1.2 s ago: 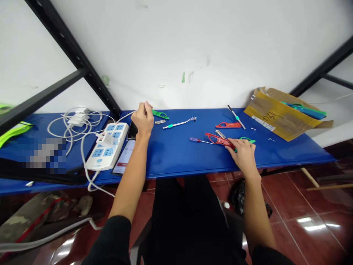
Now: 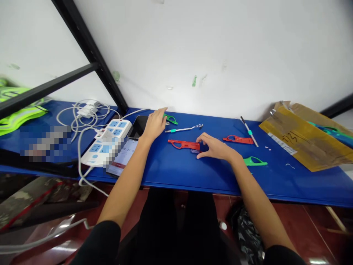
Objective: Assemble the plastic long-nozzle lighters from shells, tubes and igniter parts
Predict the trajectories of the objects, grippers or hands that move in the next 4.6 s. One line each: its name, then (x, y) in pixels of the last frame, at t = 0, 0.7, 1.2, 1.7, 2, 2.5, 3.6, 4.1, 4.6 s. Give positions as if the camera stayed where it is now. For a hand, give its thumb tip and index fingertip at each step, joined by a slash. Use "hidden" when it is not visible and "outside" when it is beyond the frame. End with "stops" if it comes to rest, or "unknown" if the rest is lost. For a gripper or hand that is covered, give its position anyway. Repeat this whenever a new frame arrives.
small purple-handled screwdriver: (198, 152) (203, 140) (204, 139) stops
left hand: (165, 118)/(169, 110) (153, 110)/(154, 107) (181, 135)/(181, 130) (186, 129)/(186, 130) (187, 127)/(188, 125) (186, 130)/(189, 126) (186, 135)/(181, 138) (181, 136)/(185, 130) (186, 138)/(186, 138)
right hand: (196, 158)/(197, 147) (204, 142)/(203, 137) (190, 145)/(185, 140) (206, 129)/(204, 126) (201, 133)/(199, 123) (198, 134)/(195, 132) (194, 137)/(191, 134) (194, 139)/(191, 137) (195, 140)/(193, 137)

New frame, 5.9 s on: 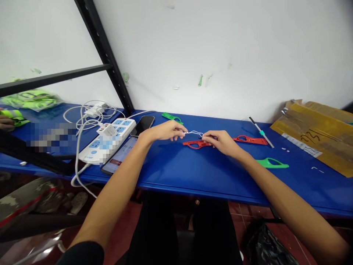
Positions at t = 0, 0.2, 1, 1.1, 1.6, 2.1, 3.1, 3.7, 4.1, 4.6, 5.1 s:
metal nozzle tube with teal collar and igniter wires: (185, 133) (181, 138) (184, 142) (184, 143) (184, 143) (182, 144) (178, 145) (175, 145) stops
left hand: (186, 136)/(187, 137) (184, 141)/(183, 141) (184, 145)/(185, 144) (184, 145)/(184, 144) (182, 143)/(182, 144) (191, 145)/(191, 142) (193, 142)/(193, 143) (191, 140)/(191, 141) (191, 142)/(190, 141) (195, 144)/(191, 142) (194, 149)/(191, 144)
right hand: (201, 137)/(201, 141) (199, 141)/(199, 143) (199, 146)/(203, 149) (198, 147)/(203, 149) (197, 149)/(202, 150) (200, 149)/(199, 149) (196, 150)/(196, 150) (196, 146)/(197, 146) (199, 146)/(197, 147) stops

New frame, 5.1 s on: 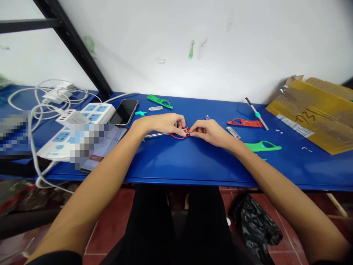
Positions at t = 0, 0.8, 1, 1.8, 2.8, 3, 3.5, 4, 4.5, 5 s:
small teal plastic trigger: (141, 113) (142, 113) (142, 113) (184, 130) (184, 130) (185, 132) (186, 132) (186, 131) (185, 131) (181, 132)
left hand: (186, 136)/(183, 130) (171, 104)/(169, 105) (148, 112)/(146, 108) (181, 131)/(182, 131) (178, 127)/(178, 129) (179, 129)/(179, 130) (182, 129)/(180, 130) (182, 129)/(179, 132) (181, 129)/(178, 130) (175, 130)/(173, 133)
right hand: (191, 134)/(189, 135) (194, 135)/(187, 133) (211, 116)/(205, 111) (193, 134)/(192, 133) (193, 133)/(194, 134) (193, 133)/(194, 134) (192, 132)/(193, 134) (190, 131)/(192, 133) stops

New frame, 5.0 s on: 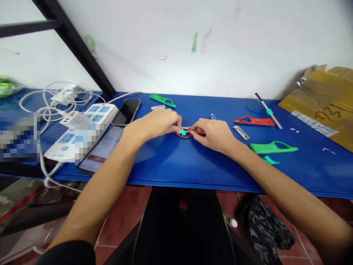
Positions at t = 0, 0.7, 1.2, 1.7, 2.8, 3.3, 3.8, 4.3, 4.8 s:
small teal plastic trigger: (184, 132) (185, 130) (187, 131) (186, 132) (187, 129) stops
left hand: (178, 130)/(176, 132) (181, 127)/(179, 130) (183, 127)/(181, 130) (180, 128)/(181, 132) (181, 125)/(183, 127) (182, 122)/(184, 125) (184, 122)/(186, 126) (185, 121)/(186, 125) (185, 124)/(186, 126)

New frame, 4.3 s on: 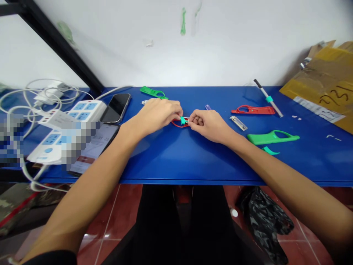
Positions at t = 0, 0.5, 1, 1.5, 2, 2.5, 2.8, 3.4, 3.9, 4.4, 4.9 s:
left hand: (177, 114)/(179, 119) (177, 118)/(179, 119) (177, 119)/(180, 122) (178, 121)/(179, 121) (179, 120)/(180, 121) (180, 121)/(179, 120) (182, 122)/(179, 122) (175, 120)/(183, 124) (176, 118)/(183, 123) (182, 119)/(182, 120) (182, 118)/(181, 118)

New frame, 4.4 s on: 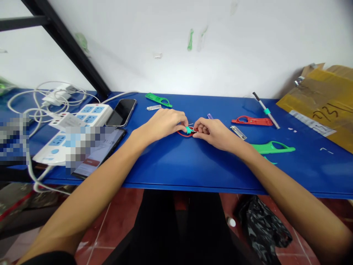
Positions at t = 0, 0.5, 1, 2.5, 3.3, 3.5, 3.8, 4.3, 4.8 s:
small teal plastic trigger: (189, 130) (188, 128) (188, 127) (185, 126) (186, 125) (186, 124) stops
left hand: (185, 127)/(184, 127) (185, 126)/(184, 126) (184, 124)/(184, 125) (181, 122)/(182, 123) (183, 121)/(182, 121) stops
right hand: (192, 135)/(196, 132) (193, 130)/(195, 132) (192, 129)/(194, 132) (193, 125)/(192, 129) (194, 124)/(193, 127) (194, 123)/(193, 126) stops

